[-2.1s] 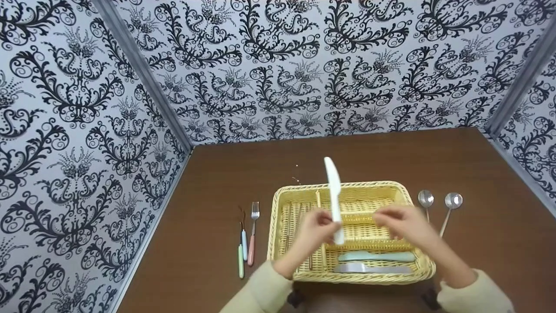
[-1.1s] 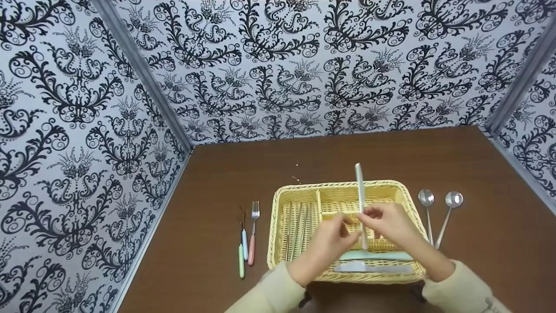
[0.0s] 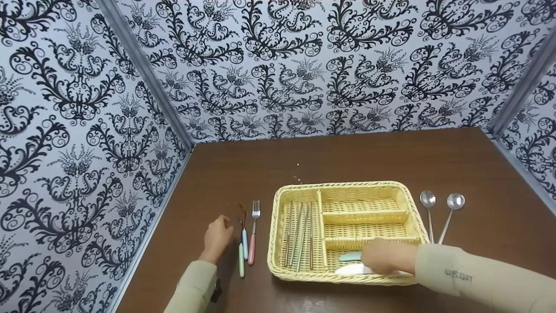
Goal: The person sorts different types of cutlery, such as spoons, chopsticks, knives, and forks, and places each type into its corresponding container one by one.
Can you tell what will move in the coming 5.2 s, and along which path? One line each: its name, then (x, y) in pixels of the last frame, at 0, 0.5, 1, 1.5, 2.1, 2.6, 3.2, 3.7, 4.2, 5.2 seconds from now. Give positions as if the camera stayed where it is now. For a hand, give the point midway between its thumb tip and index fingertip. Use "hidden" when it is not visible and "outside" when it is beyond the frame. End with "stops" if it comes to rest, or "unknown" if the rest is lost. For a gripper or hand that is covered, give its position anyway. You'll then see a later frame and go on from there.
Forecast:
green-handled fork: (241, 248) (241, 248) (241, 248) (241, 248) (241, 248) (237, 247) (259, 216) (327, 207) (337, 202) (359, 224)
left hand: (231, 227) (233, 230) (236, 239) (240, 248) (241, 251) (238, 246) (262, 218) (331, 212) (341, 208) (245, 211)

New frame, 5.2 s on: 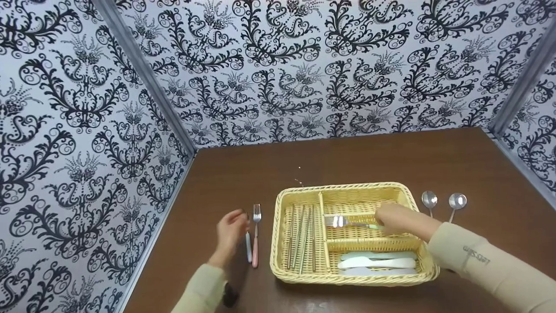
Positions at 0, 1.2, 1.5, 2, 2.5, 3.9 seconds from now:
green-handled fork: (361, 225) (370, 236) stops
blue-handled fork: (248, 236) (248, 236) (248, 236) (248, 236) (248, 235) (349, 200)
left hand: (248, 215) (235, 239) (243, 250) (249, 254) (248, 253) (349, 233)

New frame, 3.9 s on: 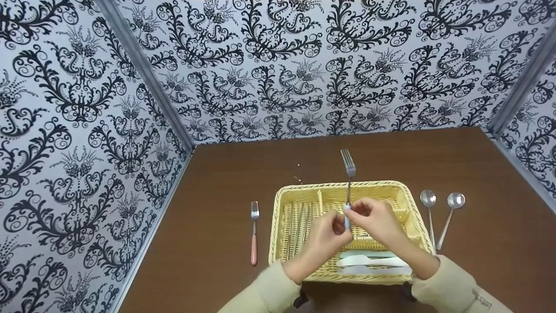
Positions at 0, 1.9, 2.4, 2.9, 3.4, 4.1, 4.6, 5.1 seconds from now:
blue-handled fork: (348, 198) (368, 231) stops
pink-handled fork: (254, 233) (254, 233) (254, 233) (255, 233) (255, 227) (317, 194) (335, 195) (355, 200)
left hand: (348, 231) (253, 238) (255, 241) (256, 245) (255, 237) (326, 201) (348, 207) (310, 202)

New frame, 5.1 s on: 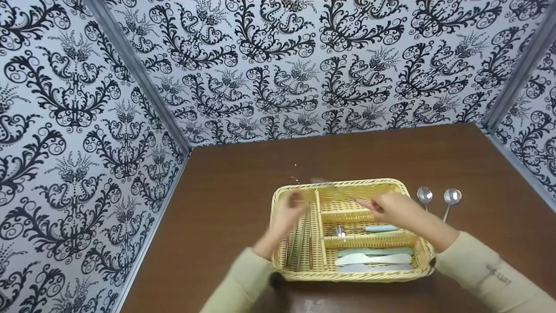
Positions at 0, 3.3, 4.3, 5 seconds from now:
long metal spoon: (445, 217) (451, 193) (367, 186) (361, 193)
left hand: (307, 202) (268, 201) (361, 195) (351, 191)
right hand: (375, 217) (447, 195) (374, 193) (410, 178)

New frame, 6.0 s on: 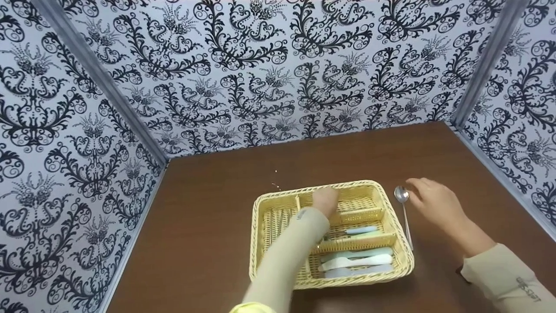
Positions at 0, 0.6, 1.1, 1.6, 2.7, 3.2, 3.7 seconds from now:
long metal spoon: (406, 217) (406, 217) (403, 215) (409, 213) (356, 214) (351, 215) (342, 201)
right hand: (409, 190) (410, 228) (410, 229) (413, 219) (369, 215) (367, 216) (381, 205)

